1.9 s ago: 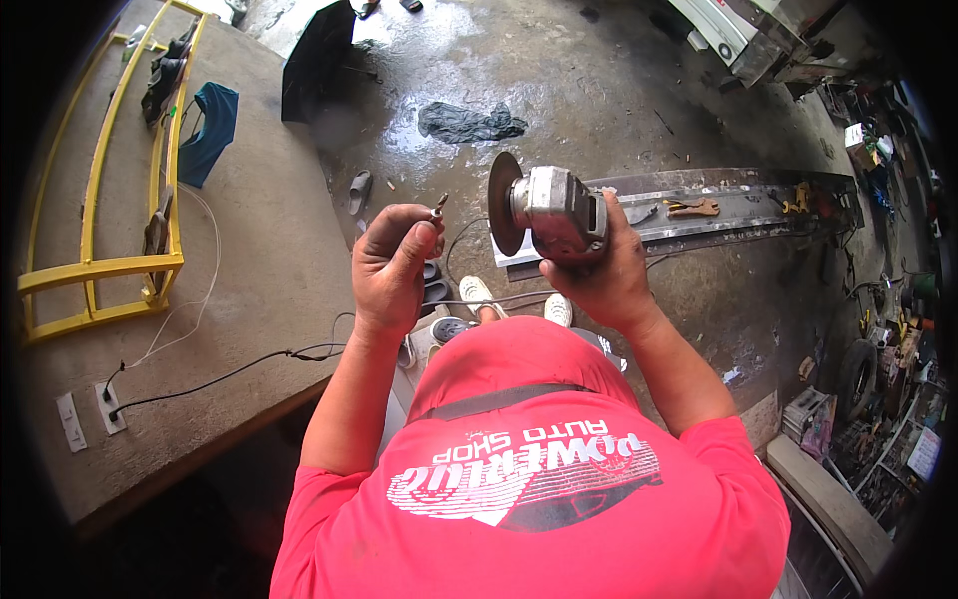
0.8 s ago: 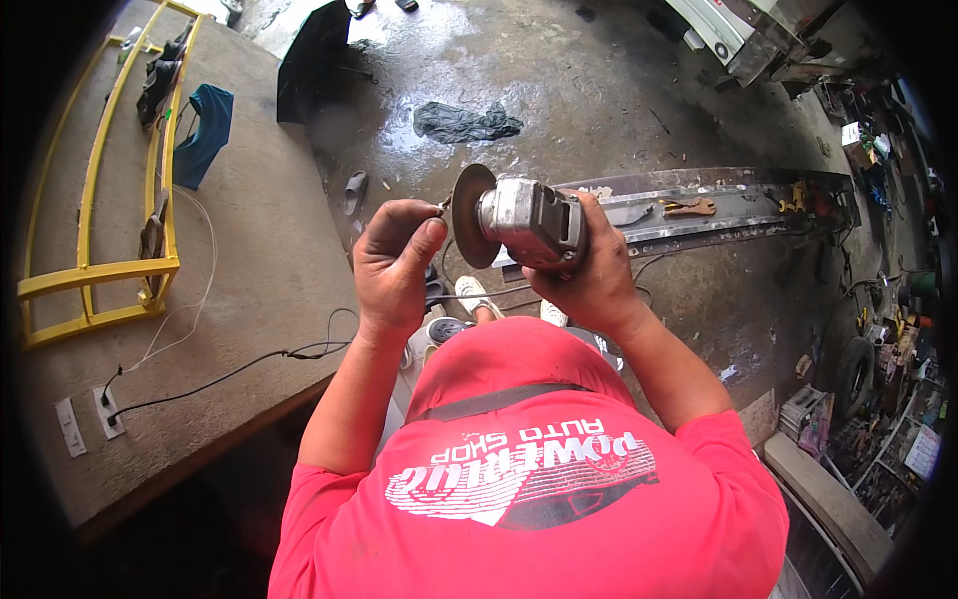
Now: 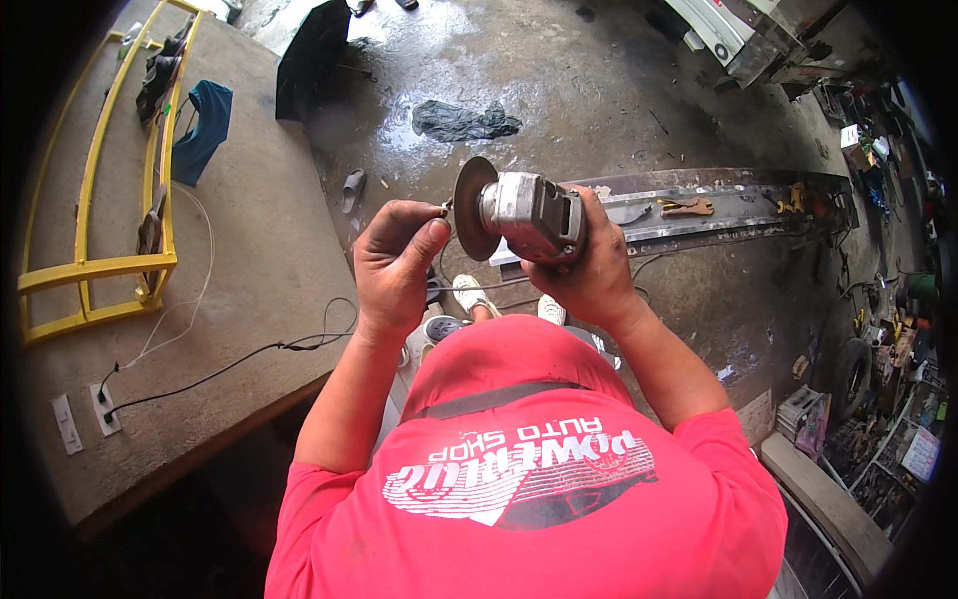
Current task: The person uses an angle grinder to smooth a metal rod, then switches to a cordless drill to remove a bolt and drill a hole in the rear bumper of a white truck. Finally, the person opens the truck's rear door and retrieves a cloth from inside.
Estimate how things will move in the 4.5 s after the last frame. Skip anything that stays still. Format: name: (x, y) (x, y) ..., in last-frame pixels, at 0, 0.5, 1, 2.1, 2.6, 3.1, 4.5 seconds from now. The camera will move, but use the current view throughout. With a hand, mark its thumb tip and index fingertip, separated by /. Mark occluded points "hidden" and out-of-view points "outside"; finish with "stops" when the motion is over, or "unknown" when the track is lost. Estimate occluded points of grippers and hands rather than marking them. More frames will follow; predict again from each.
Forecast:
angle grinder: (524, 214) (523, 216) (550, 202) (532, 214) (527, 218) (526, 222) (567, 214)
left hand: (440, 229)/(436, 214) (434, 236)/(433, 224) (420, 236)/(430, 227) (433, 225)/(437, 213) (435, 223)/(433, 210) (437, 231)/(433, 217) (434, 240)/(447, 233)

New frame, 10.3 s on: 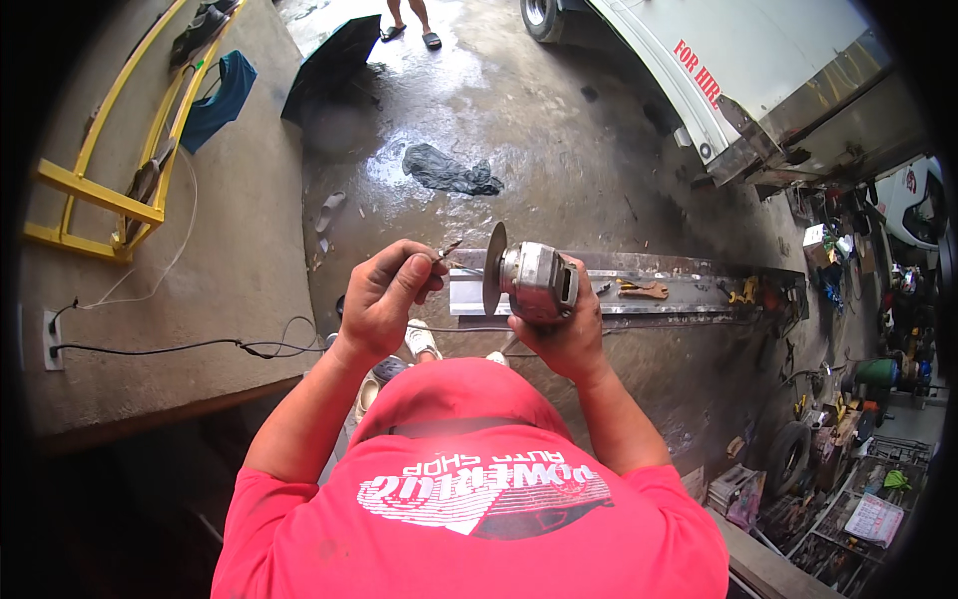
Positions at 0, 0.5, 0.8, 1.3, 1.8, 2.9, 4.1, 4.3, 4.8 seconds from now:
angle grinder: (534, 280) (524, 283) (522, 283) (520, 282) (536, 281) (527, 277) (450, 225) (394, 231) (295, 196)
small metal drill bit: (448, 250) (445, 255) (452, 256) (454, 257) (452, 245) (446, 245) (343, 256) (333, 257) (255, 240)
left hand: (423, 259)/(436, 265) (425, 266)/(434, 265) (432, 269)/(438, 267) (438, 270)/(441, 266) (435, 266)/(435, 258) (423, 255)/(435, 256) (386, 294)/(377, 266) (379, 293)/(342, 254) (300, 265)/(264, 235)
right hand: (514, 317)/(546, 258) (510, 315)/(540, 260) (506, 321)/(536, 260) (506, 317)/(533, 260) (508, 325)/(534, 265) (510, 326)/(532, 262) (447, 201)/(435, 209) (390, 194)/(385, 204) (284, 165)/(287, 175)

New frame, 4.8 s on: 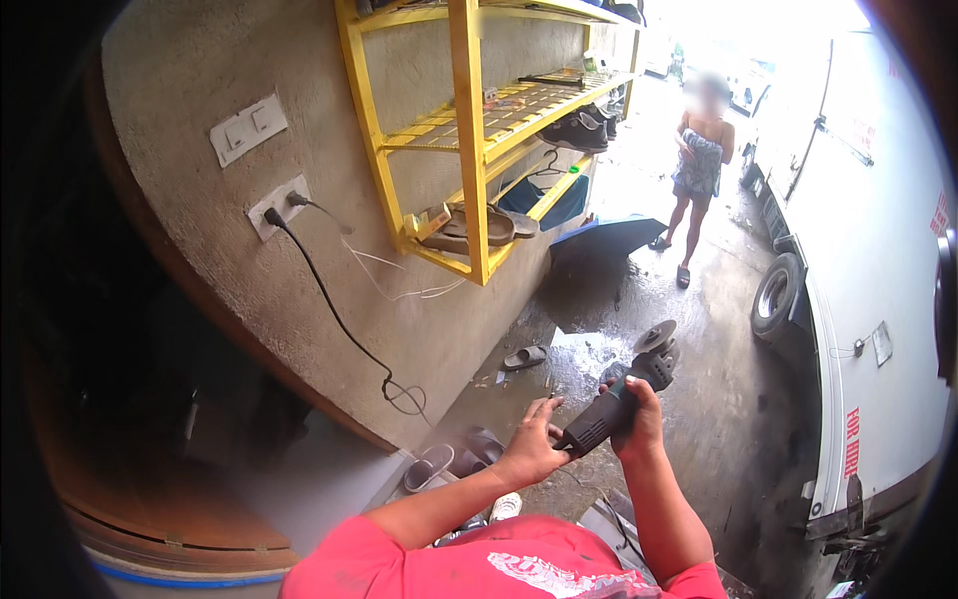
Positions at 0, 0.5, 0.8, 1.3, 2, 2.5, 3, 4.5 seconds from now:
angle grinder: (615, 404) (614, 365) (573, 320) (374, 166) (479, 93) (483, 98) (459, 115) (459, 115)
small metal drill bit: (552, 397) hidden hidden hidden hidden hidden hidden (412, 292)
black grinder cord with plug: (388, 371) (388, 371) (388, 371) (388, 371) (388, 371) (388, 371) (388, 371) (360, 307)
left hand: (575, 453)/(561, 400) (586, 424)/(552, 366) (566, 411)/(549, 364) (378, 262)/(349, 240) (444, 132)/(430, 116) (450, 133)/(427, 127) (376, 115)/(337, 110) (427, 310)/(428, 314)
right hand: (632, 380)/(618, 380) (623, 344)/(611, 341) (558, 331)/(571, 308) (571, 343)/(592, 301) (625, 362)/(640, 334) (624, 373)/(639, 346) (629, 381)/(639, 352) (587, 422)/(598, 403)

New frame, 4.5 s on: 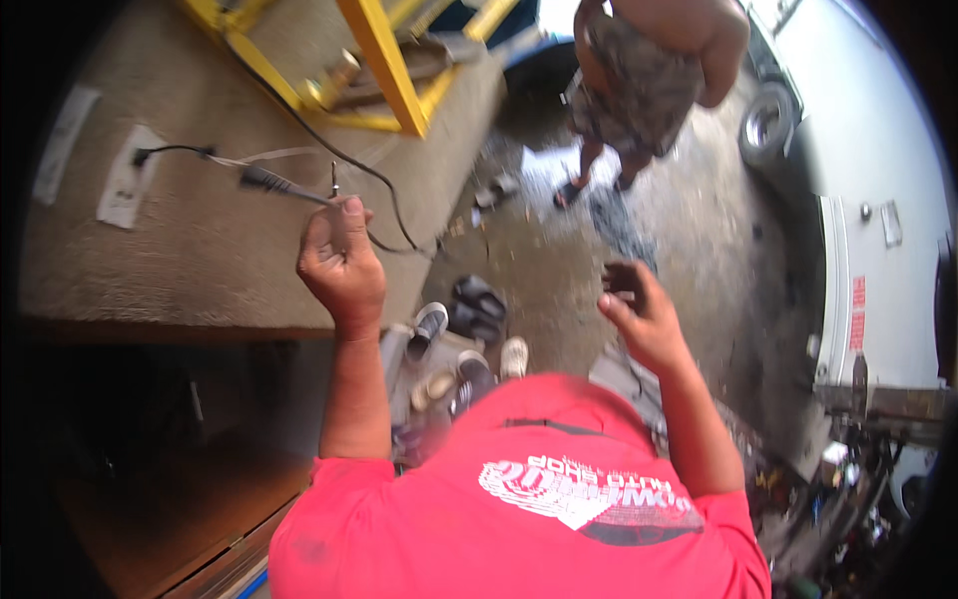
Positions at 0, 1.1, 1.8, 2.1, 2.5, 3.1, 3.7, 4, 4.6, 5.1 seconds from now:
small metal drill bit: (334, 180) (419, 187) hidden hidden hidden hidden (529, 475) (548, 466) (599, 465) (645, 461)
black grinder cord with plug: (307, 195) (439, 217) (378, 101) (400, 133) (403, 177) stops
spliced drill cord with plug: hidden hidden hidden hidden hidden hidden (664, 424) (696, 428) (735, 439) (811, 435)
left hand: (360, 197)/(364, 200) (427, 233)/(428, 214) (398, 112)/(389, 104) (394, 137)/(385, 119) (393, 195)/(387, 183) (559, 434)/(567, 428) (521, 495)/(528, 489) (542, 487)/(547, 480) (587, 488)/(591, 482) (639, 481)/(645, 471)
right hand: (603, 300)/(612, 269) (434, 268)/(430, 219) (457, 68)/(447, 65) (497, 116)/(497, 103) (649, 250)/(661, 231) (593, 403)/(591, 396) (676, 417)/(680, 417) (698, 421)/(699, 424) (732, 441)/(738, 432) (803, 445)/(815, 431)

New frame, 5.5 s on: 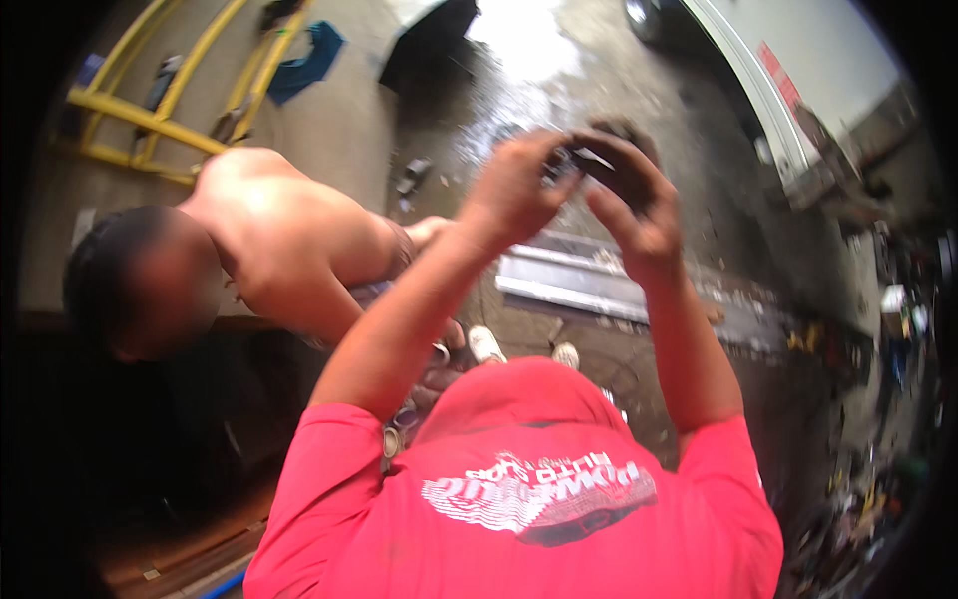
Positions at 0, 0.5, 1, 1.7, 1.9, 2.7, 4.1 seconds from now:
spliced drill cord with plug: (569, 157) (271, 77) (132, 228) (143, 235) (143, 237) hidden hidden
left hand: (580, 173)/(577, 144) (282, 61)/(300, 62) (129, 226)/(143, 215) (140, 231)/(153, 221) (141, 235)/(157, 229) (381, 185)/(377, 177) (794, 363)/(785, 339)
right hand: (589, 189)/(587, 137) (639, 234)/(638, 208) (647, 279)/(649, 261) (612, 263)/(613, 244) (604, 273)/(607, 253) (577, 393)/(591, 388) (719, 519)/(709, 518)

